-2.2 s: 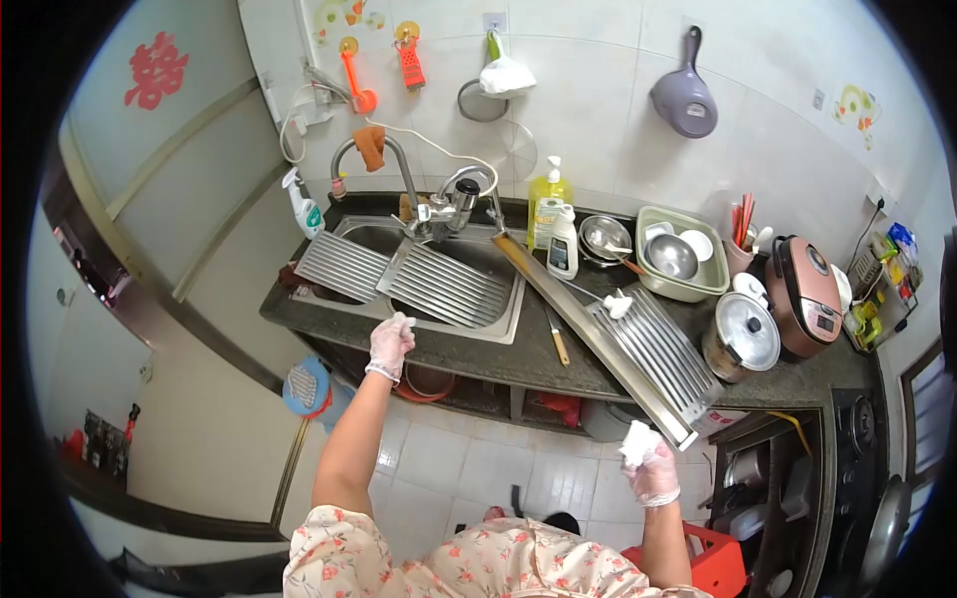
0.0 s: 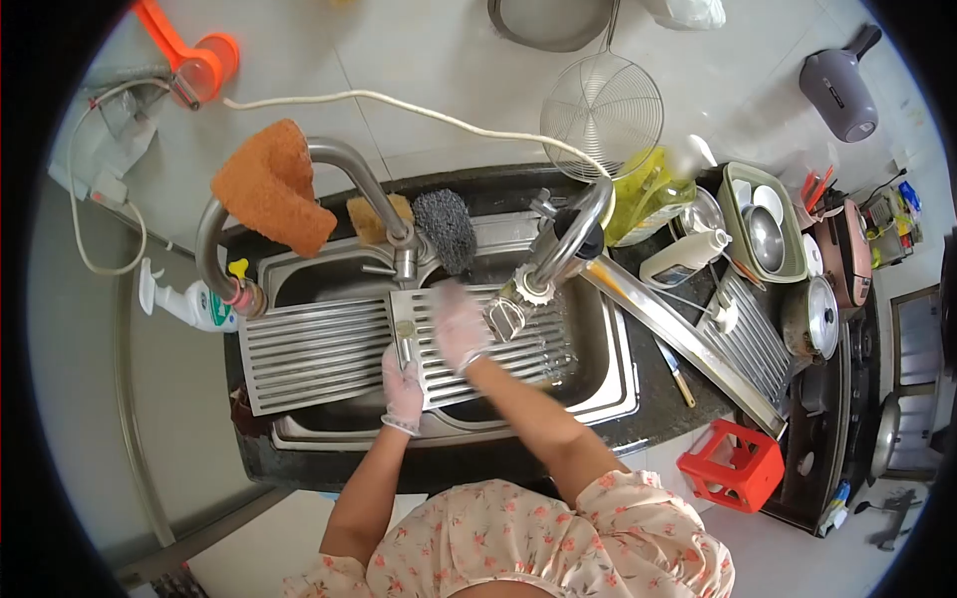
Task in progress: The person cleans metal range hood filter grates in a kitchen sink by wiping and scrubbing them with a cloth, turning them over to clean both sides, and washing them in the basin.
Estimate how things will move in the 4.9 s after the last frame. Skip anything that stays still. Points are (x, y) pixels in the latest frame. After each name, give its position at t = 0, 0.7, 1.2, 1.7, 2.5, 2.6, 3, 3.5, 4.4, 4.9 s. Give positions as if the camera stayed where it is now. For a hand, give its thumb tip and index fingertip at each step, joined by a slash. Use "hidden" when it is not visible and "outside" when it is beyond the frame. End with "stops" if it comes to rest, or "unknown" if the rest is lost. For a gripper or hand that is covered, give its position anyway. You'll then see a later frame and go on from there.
white cleaning cloth: (446, 290) (466, 287) (433, 288) (492, 365) (515, 347) (477, 362) (599, 345) (606, 378) (583, 356) (577, 360)
slotted metal filter grate with latch: (481, 342) (480, 340) (477, 339) (477, 342) (475, 342) (478, 337) (481, 338) (498, 338) (505, 332) (501, 328)
left hand: (410, 366)/(399, 342) (401, 353)/(398, 333) (401, 358)/(395, 336) (399, 357)/(396, 337) (407, 353)/(392, 334) (423, 359)/(385, 333) (513, 374)/(511, 369) (506, 388)/(498, 371) (511, 383)/(507, 363) (518, 385)/(521, 354)
right hand: (440, 315)/(443, 296) (448, 321)/(455, 296) (430, 313)/(425, 292) (496, 350)/(507, 323) (512, 357)/(527, 338) (486, 370)/(495, 347) (595, 351)/(594, 336) (606, 380)/(599, 367) (575, 359)/(574, 347) (574, 365)/(579, 360)

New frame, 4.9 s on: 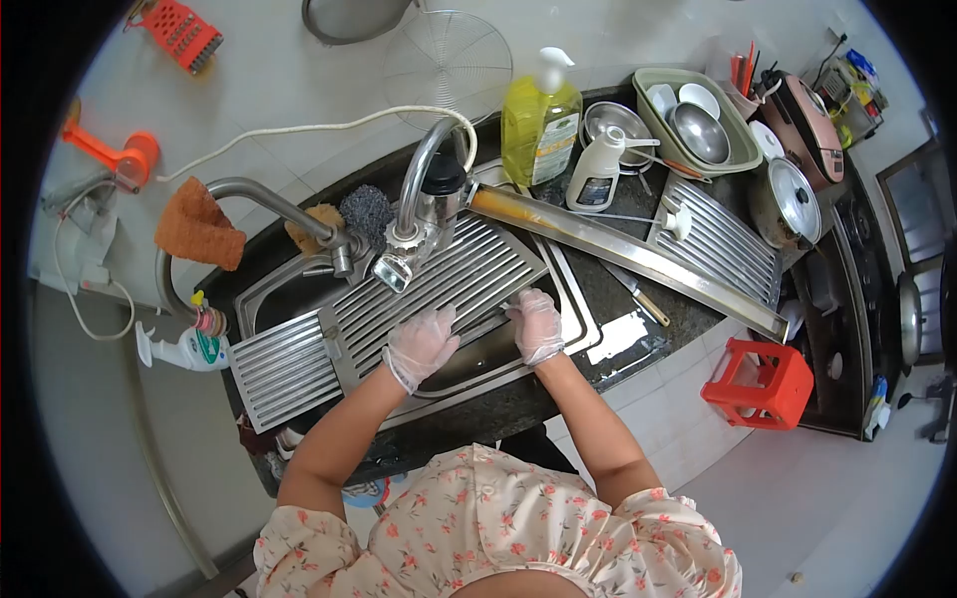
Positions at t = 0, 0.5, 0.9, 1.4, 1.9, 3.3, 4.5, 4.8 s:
white cleaning cloth: (514, 305) hidden hidden hidden hidden hidden (510, 316) (458, 354)
left hand: (456, 341)/(449, 310) (455, 337)/(453, 303) (454, 334)/(454, 305) (454, 329)/(454, 298) (458, 329)/(458, 302) (468, 311)/(473, 284) (466, 321)/(472, 294) (467, 327)/(472, 299)
right hand: (514, 310)/(516, 303) (472, 356)/(470, 352) (452, 363)/(438, 359) (443, 368)/(442, 368) (453, 362)/(450, 356) (409, 381)/(415, 363) (521, 330)/(520, 327) (459, 352)/(447, 341)

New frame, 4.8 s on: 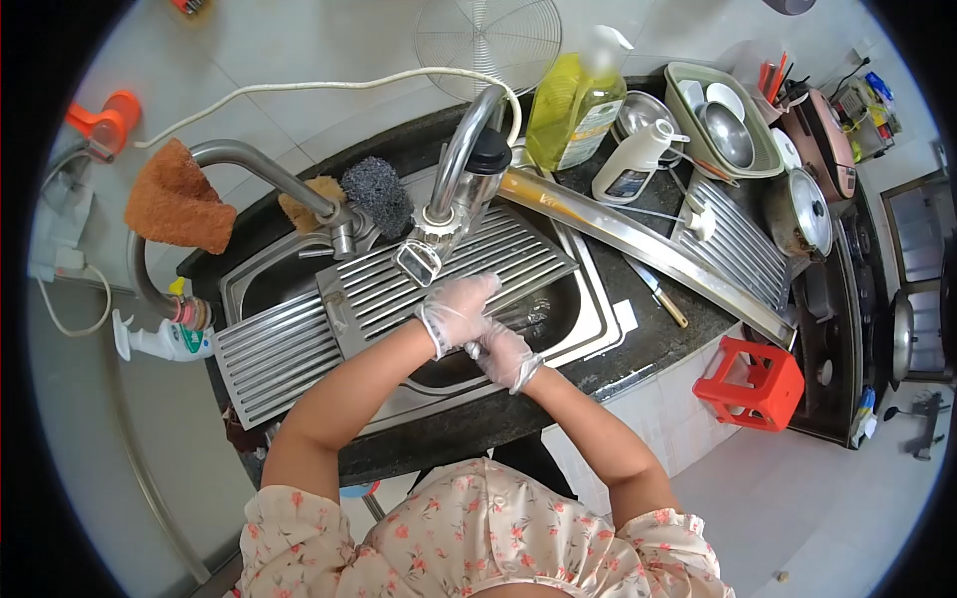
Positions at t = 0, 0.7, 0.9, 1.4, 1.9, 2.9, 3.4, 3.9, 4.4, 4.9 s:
white cleaning cloth: (474, 350) (465, 344) (465, 340) (480, 327) (472, 356) (492, 334) hidden hidden hidden (487, 332)
slotted metal filter grate with latch: (447, 277) (444, 296) (446, 295) (469, 279) (465, 298) (454, 297) (446, 303) (441, 306) (442, 306) (431, 310)
slotted metal filter grate: (516, 311) (433, 352) (432, 346) (496, 306) (506, 318) (476, 341) (480, 348) (476, 340) (471, 337) (448, 361)
left hand: (486, 321)/(492, 291) (390, 378)/(375, 350) (403, 366)/(389, 337) (424, 349)/(402, 336) (439, 385)/(419, 363) (437, 383)/(413, 359) (442, 384)/(416, 360) (431, 382)/(404, 358) (410, 396)/(388, 366) (402, 403)/(379, 373)
right hand: (474, 347)/(462, 336) (482, 347)/(464, 341) (486, 345)/(465, 340) (503, 341)/(488, 326) (488, 356)/(480, 353) (494, 334)/(499, 331) (500, 322)/(502, 309) (501, 301)/(509, 295) (517, 295)/(532, 284) (485, 329)/(489, 325)

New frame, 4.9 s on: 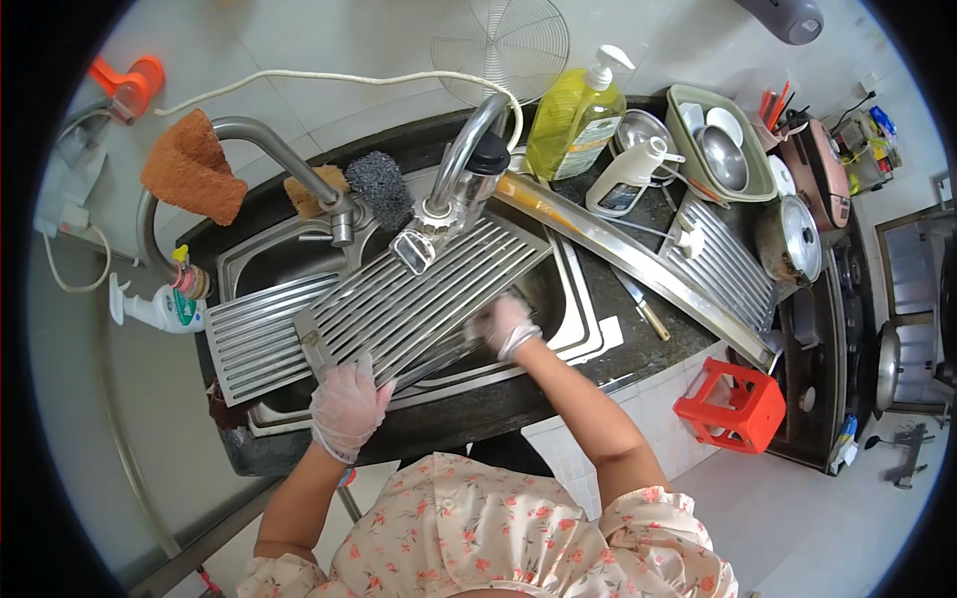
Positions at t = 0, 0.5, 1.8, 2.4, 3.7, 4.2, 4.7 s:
white cleaning cloth: (474, 329) (395, 367) hidden hidden (498, 316) hidden hidden
slotted metal filter grate with latch: (422, 300) (422, 284) (433, 293) (433, 286) (407, 323) (404, 309) (406, 300)
slotted metal filter grate: (434, 354) (462, 310) (468, 319) (468, 321) (434, 361) (425, 342) (419, 342)
left hand: (386, 389)/(367, 357) (372, 379)/(359, 353) (396, 382)/(376, 349) (396, 376)/(373, 343) (366, 413)/(347, 379) (363, 391)/(339, 358) (364, 379)/(342, 348)
right hand: (472, 325)/(476, 322) (395, 363)/(398, 363) (427, 393)/(413, 384) (433, 391)/(410, 377) (506, 316)/(503, 312) (476, 297)/(473, 295) (459, 307)/(459, 302)

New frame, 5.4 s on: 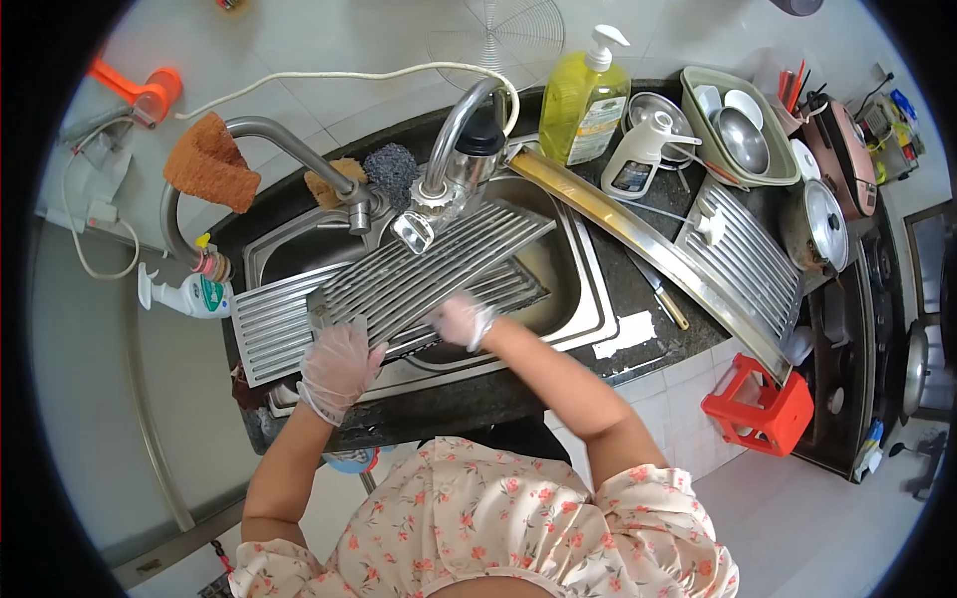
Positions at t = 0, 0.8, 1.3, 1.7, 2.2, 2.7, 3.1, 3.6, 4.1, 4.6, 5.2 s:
slotted metal filter grate with latch: (426, 272) (426, 277) (441, 263) (452, 255) (464, 250) stops
slotted metal filter grate: (456, 306) (446, 318) (453, 299) (454, 296) (484, 293) stops
left hand: (379, 351)/(359, 323) (394, 347)/(371, 324) (415, 321)/(388, 309) (413, 311)/(388, 297) (411, 308)/(390, 288) (414, 314)/(390, 296) (413, 310)/(389, 292) (406, 304)/(391, 282) stops
right hand: (432, 320)/(421, 316) (512, 290)/(508, 283) (498, 273)/(498, 268) (489, 260)/(489, 257) (444, 309)/(447, 309) (465, 298)/(467, 298) (490, 297)/(483, 295) (502, 274)/(498, 272) (510, 270)/(512, 260) (494, 273)/(495, 267) (465, 266)/(463, 257)

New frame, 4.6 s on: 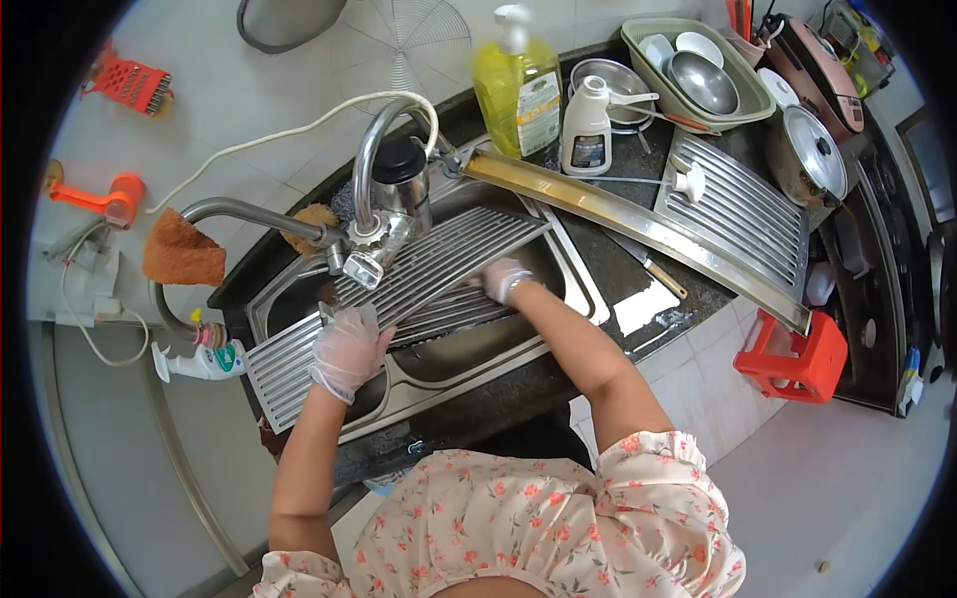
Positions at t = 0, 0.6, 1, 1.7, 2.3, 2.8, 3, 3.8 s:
slotted metal filter grate with latch: (431, 268) (429, 267) (430, 268) (430, 267) (432, 272) (432, 294) (439, 284) (393, 323)
slotted metal filter grate: (446, 311) (446, 311) (446, 311) (446, 311) (446, 317) (451, 334) (450, 340) (463, 360)
left hand: (389, 332)/(366, 322) (389, 330)/(365, 320) (389, 329)/(364, 322) (392, 334)/(366, 327) (393, 338)/(367, 321) (406, 331)/(401, 318) (408, 342)/(398, 324) (413, 364)/(400, 334)
right hand: (476, 282)/(477, 275) (448, 280)/(445, 271) (468, 280)/(466, 274) (445, 305)/(439, 306) (482, 292)/(481, 288) (488, 320)/(492, 320) (480, 323)/(483, 311) (482, 294)/(487, 270)

